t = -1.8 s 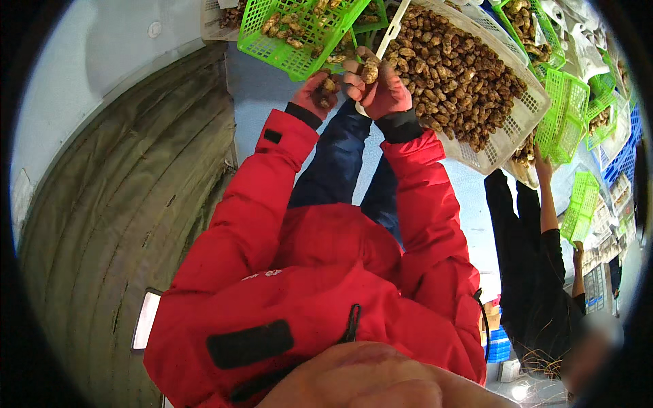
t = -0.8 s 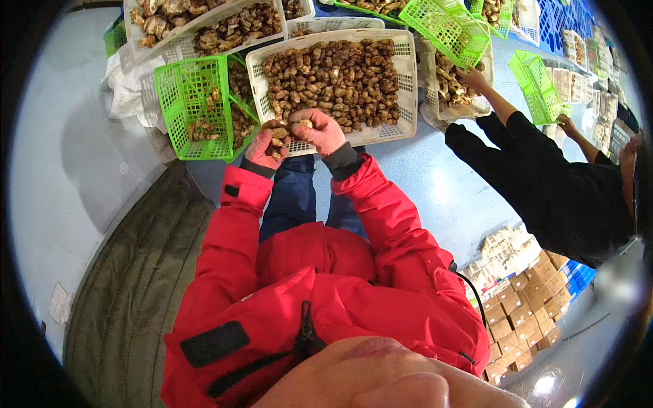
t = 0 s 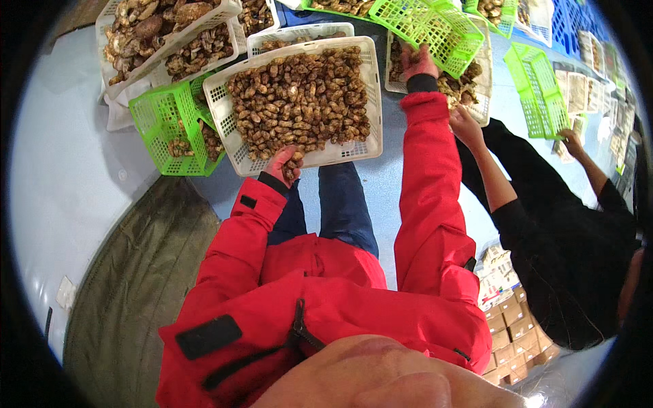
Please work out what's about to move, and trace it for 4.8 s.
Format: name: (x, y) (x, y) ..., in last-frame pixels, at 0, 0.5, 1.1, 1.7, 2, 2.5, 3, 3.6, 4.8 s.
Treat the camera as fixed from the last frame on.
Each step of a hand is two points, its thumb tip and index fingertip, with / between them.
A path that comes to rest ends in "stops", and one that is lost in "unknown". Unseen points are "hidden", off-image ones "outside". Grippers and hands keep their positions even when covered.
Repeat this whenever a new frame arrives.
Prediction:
green plastic basket: (428, 31) (435, 27) (261, 86) (177, 138) (177, 132) (164, 131) stops
handful of brown mushrooms: (292, 164) (246, 183) hidden hidden hidden (213, 194) (248, 170) (269, 167) (260, 180)
left hand: (288, 147)/(294, 147) (235, 170)/(241, 171) (214, 168)/(218, 170) (204, 188)/(207, 188) (204, 184)/(207, 181) (207, 186)/(212, 182) (245, 157)/(251, 157) (271, 151)/(275, 153) (257, 163)/(264, 164)
right hand: (424, 46)/(418, 47) (438, 51)/(431, 45) (298, 130)/(291, 127) (192, 163)/(194, 160) (192, 151)/(196, 152) (308, 103)/(317, 96) (355, 105)/(358, 94) (324, 82)/(323, 77) (258, 125)/(255, 110)

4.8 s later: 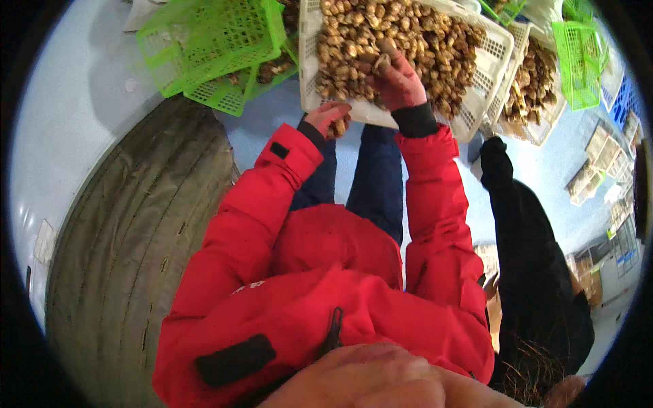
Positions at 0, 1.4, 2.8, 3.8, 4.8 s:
handful of brown mushrooms: (338, 125) (374, 129) (385, 96) (356, 101) (374, 94)
left hand: (343, 104)/(347, 108) (384, 115)/(385, 115) (395, 86)/(393, 80) (354, 72)/(360, 74) (364, 79)/(382, 74)
right hand: (389, 65)/(380, 44) (395, 81)/(396, 69) (432, 83)/(429, 73) (442, 51)/(440, 44) (393, 70)/(404, 59)

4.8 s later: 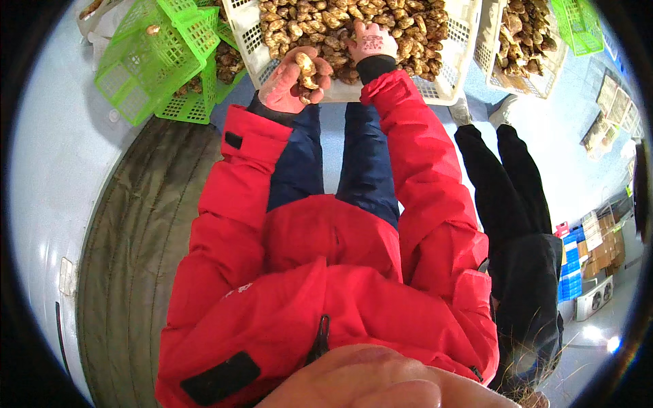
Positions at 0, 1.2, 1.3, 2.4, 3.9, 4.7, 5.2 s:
handful of brown mushrooms: (306, 76) (312, 98) (312, 100) (300, 87) (337, 33) (554, 25) hidden
left hand: (289, 64)/(311, 51) (298, 81)/(320, 80) (296, 84)/(318, 80) (298, 76)/(307, 72) (302, 11)/(339, 9) (366, 56)/(379, 60) (333, 74)/(338, 75)
right hand: (349, 39)/(359, 23) (347, 21)/(349, 5) (349, 20)/(352, 5) (366, 33)/(363, 18) (399, 35)/(391, 26) (571, 30)/(563, 18) (474, 31)/(460, 24)

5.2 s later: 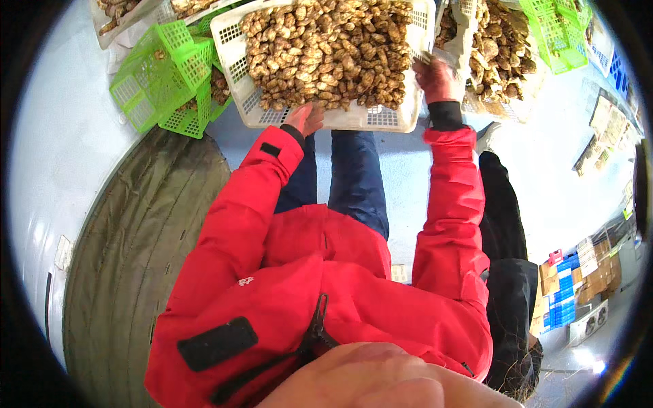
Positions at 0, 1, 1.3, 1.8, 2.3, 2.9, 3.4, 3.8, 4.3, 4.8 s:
white crate of mushrooms: (326, 56) (326, 56) (326, 56) (326, 56) (326, 56) (326, 56) (326, 56) (326, 56) (326, 56) (309, 62)
brown mushroom with pale stem: hidden (272, 109) (279, 114) (268, 117) (228, 133) (208, 126) hidden hidden hidden hidden
small brown mushroom: hidden hidden hidden hidden hidden (314, 71) (260, 91) (243, 115) (269, 114) hidden
left hand: (304, 104)/(311, 105) (274, 106)/(278, 96) (280, 115)/(286, 102) (270, 125)/(276, 107) (226, 139)/(241, 120) (188, 131)/(208, 111) (194, 125)/(223, 97) (194, 124)/(221, 94) (263, 119)/(265, 103) (242, 80)/(232, 72)
right hand: (432, 58)/(420, 53) (332, 85)/(331, 72) (334, 75)/(339, 64) (352, 55)/(352, 39) (336, 54)/(344, 39) (308, 74)/(314, 59) (253, 106)/(258, 91) (267, 99)/(257, 98) (270, 116)/(271, 103) (405, 68)/(414, 58)

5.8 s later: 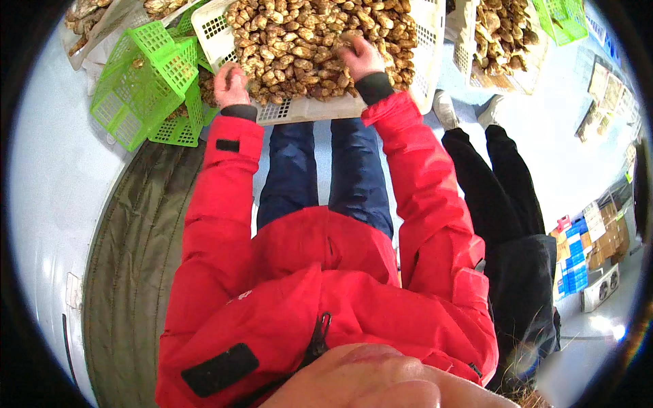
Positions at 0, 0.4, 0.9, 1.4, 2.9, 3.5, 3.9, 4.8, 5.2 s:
brown mushroom with pale stem: hidden (299, 62) (290, 67) (282, 79) (115, 94) stops
small brown mushroom: hidden hidden hidden hidden hidden (153, 103) (133, 110) stops
small bunch of brown mushrooms: hidden hidden hidden hidden hidden hidden hidden (304, 70) (296, 82)
left hand: (244, 70)/(239, 61) (312, 64)/(319, 59) (292, 72)/(304, 66) (272, 86)/(293, 67) (289, 91)/(297, 88) (154, 114)/(166, 91) (297, 85)/(309, 81) (300, 80)/(304, 76) (284, 84)/(298, 88)
right hand: (346, 48)/(349, 36) (357, 51)/(352, 34) (375, 39)/(380, 28) (371, 25)/(365, 14) (307, 56)/(307, 42) (365, 15)/(375, 6) (359, 24)/(360, 13) (355, 47)/(354, 39) (337, 44)/(336, 35)

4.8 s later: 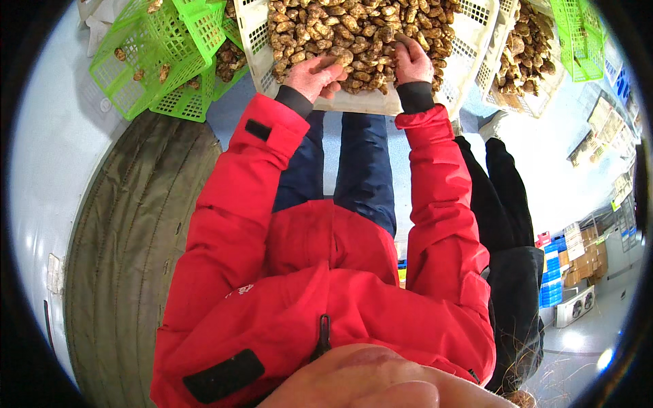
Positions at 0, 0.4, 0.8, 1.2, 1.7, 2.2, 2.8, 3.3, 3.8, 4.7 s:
small bunch of brown mushrooms: (342, 58) (330, 69) (340, 66) (346, 55) (345, 54) (338, 64) (352, 51) (356, 45) (350, 54) (342, 52)
left hand: (338, 68)/(340, 64) (319, 68)/(329, 75) (341, 51)/(350, 54) (343, 38)/(351, 39) (346, 39)/(349, 35) (346, 42)/(350, 41) (349, 24)/(363, 25) (346, 21)/(364, 24) (354, 37)/(361, 37) (338, 35)/(348, 36)
right hand: (397, 46)/(395, 37) (373, 38)/(373, 29) (394, 21)/(403, 17) (381, 36)/(388, 26) (374, 25)/(385, 24) (383, 12)/(389, 9) (387, 23)/(395, 17) (398, 21)/(406, 13) (412, 15)/(420, 13) (360, 30)/(363, 23)

